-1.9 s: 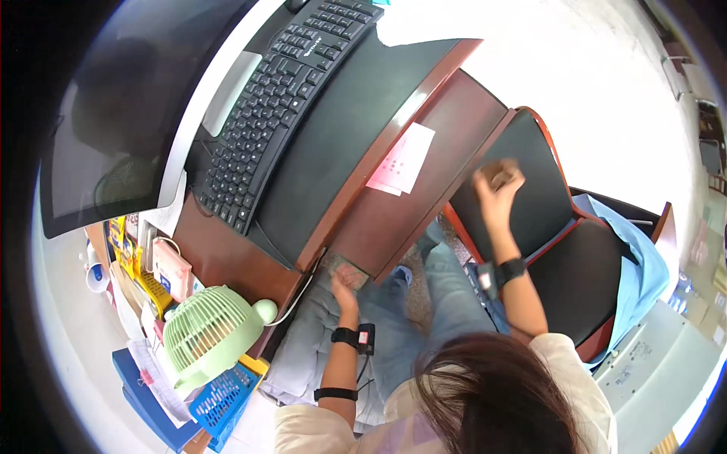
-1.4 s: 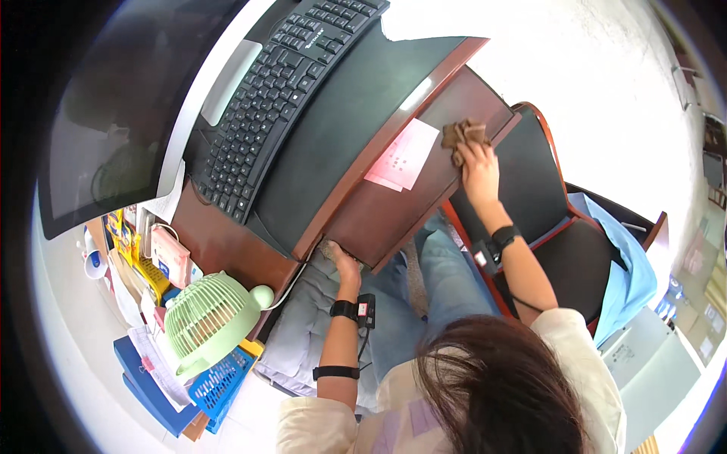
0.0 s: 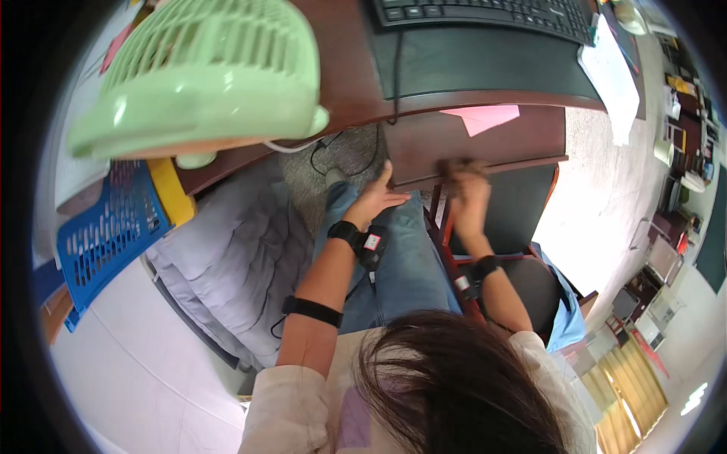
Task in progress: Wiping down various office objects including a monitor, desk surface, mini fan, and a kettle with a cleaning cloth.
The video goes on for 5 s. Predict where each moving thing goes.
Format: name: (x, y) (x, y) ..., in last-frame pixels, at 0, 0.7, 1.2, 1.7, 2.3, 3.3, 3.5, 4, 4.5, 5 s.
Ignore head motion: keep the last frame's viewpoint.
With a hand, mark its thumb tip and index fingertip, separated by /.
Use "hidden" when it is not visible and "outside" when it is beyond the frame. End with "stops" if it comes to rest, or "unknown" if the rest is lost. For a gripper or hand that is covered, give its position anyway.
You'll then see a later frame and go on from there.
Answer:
brown cleaning cloth: (460, 173) (547, 117) (429, 91) (514, 94) (537, 245) (637, 113) (635, 100) (636, 119) (654, 148) (667, 114)
wooden sliding keyboard tray: (475, 145) (474, 117) (424, 81) (424, 81) hidden hidden hidden hidden hidden hidden
left hand: (389, 158)/(401, 175) (337, 132)/(348, 138) (322, 121)/(340, 126) (356, 136)/(373, 151) (554, 115)/(556, 134) (599, 69)/(597, 79) (600, 72)/(596, 81) (624, 72)/(621, 81) (632, 86)/(629, 88) (637, 68)/(636, 69)
right hand: (458, 194)/(458, 176) (536, 124)/(548, 118) (417, 97)/(429, 90) (508, 97)/(517, 96) (538, 246)/(543, 246) (629, 118)/(635, 109) (626, 102)/(632, 91) (634, 122)/(636, 111) (653, 150)/(653, 144) (667, 113)/(666, 108)

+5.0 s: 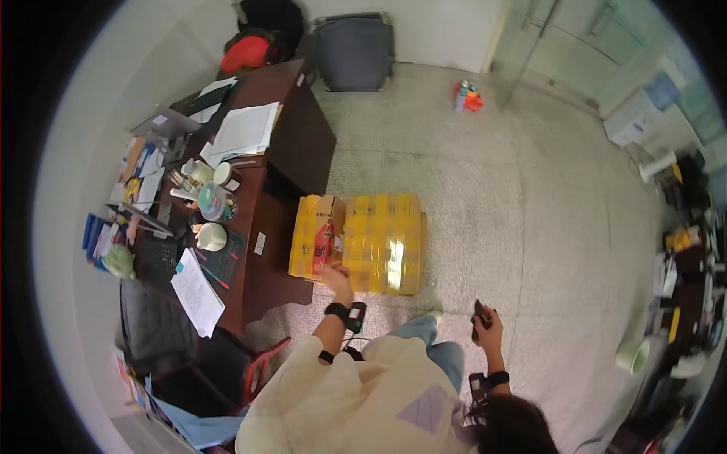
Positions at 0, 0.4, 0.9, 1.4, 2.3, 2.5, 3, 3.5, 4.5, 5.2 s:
brown cleaning cloth: (480, 317) (515, 202) (417, 84) (345, 62) (275, 87) (261, 98) (271, 98) (265, 104) (245, 96) (243, 89)
left hand: (325, 264)/(337, 264) (339, 239)/(350, 236) (336, 210)/(344, 205) (317, 162)/(322, 154) (277, 114)/(276, 113) (317, 101)/(313, 103) (348, 68)/(342, 73) (350, 77)/(345, 81) (362, 72)/(356, 72) (354, 79)/(348, 79)
right hand: (476, 317)/(483, 306) (514, 200)/(515, 194) (417, 83)/(413, 80) (346, 61)/(341, 61) (285, 82)/(274, 89) (270, 94)/(264, 99) (272, 96)/(269, 100) (267, 103)/(263, 105) (254, 93)/(251, 98) (252, 89)/(245, 93)

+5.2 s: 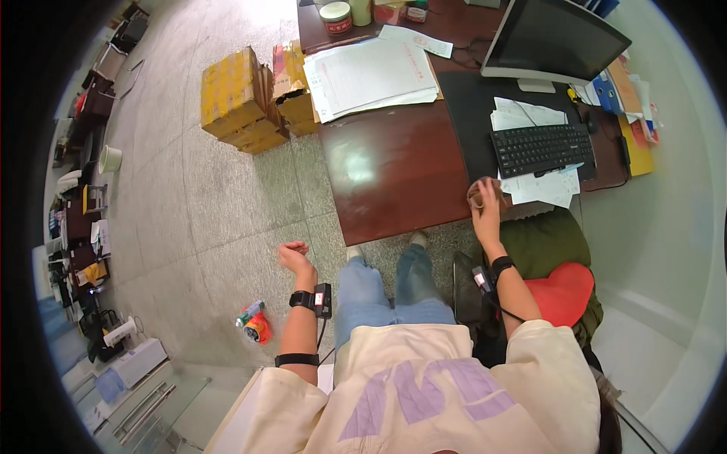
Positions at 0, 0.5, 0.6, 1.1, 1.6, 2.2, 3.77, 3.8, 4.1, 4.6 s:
brown cleaning cloth: (486, 195) (408, 198) (461, 181) (393, 175) (371, 194) (359, 190) (545, 192) (554, 193) (582, 189) (586, 179)
left hand: (283, 243)/(295, 244) (242, 259)/(254, 256) (232, 270)/(244, 267) (266, 235)/(279, 232) (310, 192)/(330, 190) (296, 189)/(327, 186) (470, 121)/(480, 141) (477, 119)/(486, 139) (504, 107)/(512, 126) (503, 101)/(511, 115)
right hand: (470, 201)/(472, 183) (409, 207)/(403, 191) (448, 186)/(444, 169) (390, 191)/(374, 175) (379, 202)/(361, 192) (374, 195)/(354, 198) (537, 211)/(541, 188) (546, 209)/(552, 186) (576, 195)/(588, 182) (582, 184)/(595, 175)

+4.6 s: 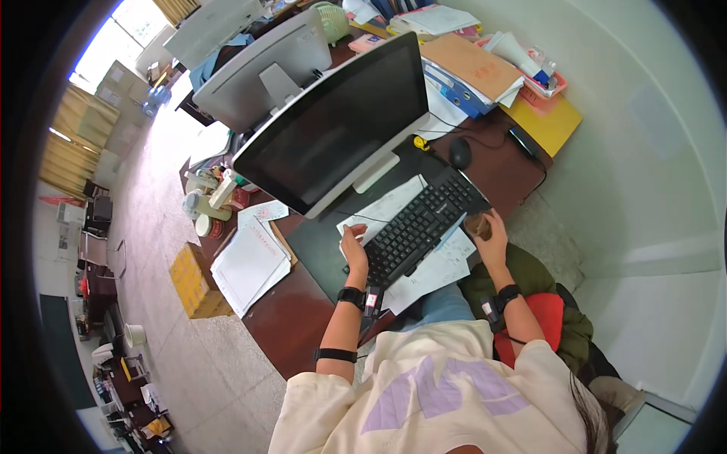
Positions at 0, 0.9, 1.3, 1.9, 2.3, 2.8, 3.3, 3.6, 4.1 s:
brown cleaning cloth: (478, 226) (486, 195) (499, 176) (507, 152) (513, 138) (506, 139) (502, 166) (514, 188) (535, 204)
clear silver pen: hidden (478, 163) (478, 163) (505, 157) (511, 142) (506, 124) (454, 110) (415, 108) (370, 127)
left hand: (344, 225)/(364, 226) (467, 187)/(466, 190) (468, 192)/(465, 191) (500, 162)/(498, 156) (507, 150)/(506, 155) (492, 135)/(486, 146) (442, 96)/(454, 104) (399, 94)/(413, 99) (349, 116)/(366, 114)
right hand: (477, 234)/(487, 214) (496, 204)/(487, 182) (498, 188)/(500, 166) (501, 146)/(500, 145) (509, 123)/(505, 127) (501, 134)/(498, 134) (495, 154)/(488, 156) (508, 182)/(499, 181) (533, 203)/(524, 194)

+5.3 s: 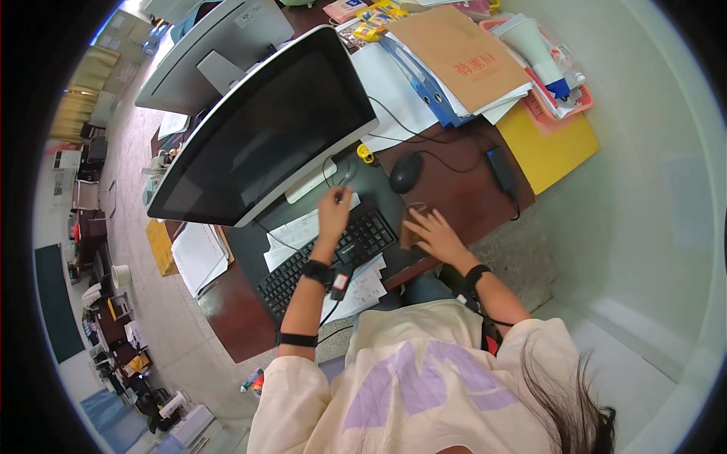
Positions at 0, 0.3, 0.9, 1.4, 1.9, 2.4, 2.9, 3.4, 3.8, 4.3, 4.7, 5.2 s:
brown cleaning cloth: (415, 225) (465, 192) (403, 168) (430, 163) (427, 149) (464, 167) (456, 154) (420, 164) (449, 227) stops
black wired mouse: (406, 171) (413, 168) (393, 186) (404, 171) (402, 166) (371, 155) (352, 152) (352, 163) (387, 175) (405, 175) stops
clear silver pen: (343, 185) hidden hidden hidden hidden (353, 154) (334, 155) (335, 170) (361, 173) (393, 178) (416, 181) (415, 197)
left hand: (355, 185)/(350, 191) (422, 181)/(398, 164) (411, 192)/(392, 177) (413, 186)/(390, 177) (389, 154)/(414, 167) (365, 162)/(363, 182) (348, 163)/(345, 174) (354, 176)/(350, 184) (398, 191)/(374, 184) (404, 190)/(383, 167) (420, 197)/(414, 186) (373, 239)/(365, 236)
right hand: (424, 240)/(412, 218) (462, 205)/(463, 181) (409, 179)/(402, 164) (426, 179)/(422, 165) (418, 168)/(412, 150) (452, 167)/(460, 154) (449, 161)/(445, 147) (422, 179)/(411, 164) (455, 234)/(441, 221) (456, 237)/(449, 219) stops

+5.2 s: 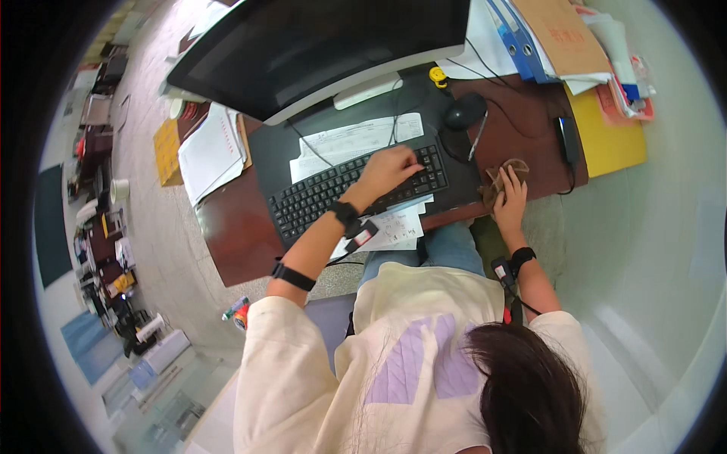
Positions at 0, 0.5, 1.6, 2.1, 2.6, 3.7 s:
brown cleaning cloth: (503, 182) (501, 177) (478, 89) (537, 171) (508, 164) (498, 152)
light blue pen: (410, 203) (411, 205) (477, 145) (490, 128) (497, 138) (497, 138)
black pen: (347, 224) (347, 224) (347, 224) (347, 224) hidden (367, 210)
left hand: (423, 169)/(413, 163) (391, 212)/(385, 206) (462, 127)/(471, 131) (477, 143)/(465, 140) (403, 189)/(389, 190) (350, 215)/(340, 212)
right hand: (506, 190)/(502, 169) (506, 185)/(498, 166) (489, 70)/(497, 66) (531, 166)/(539, 159) (501, 163)/(512, 153) (491, 154)/(496, 142)

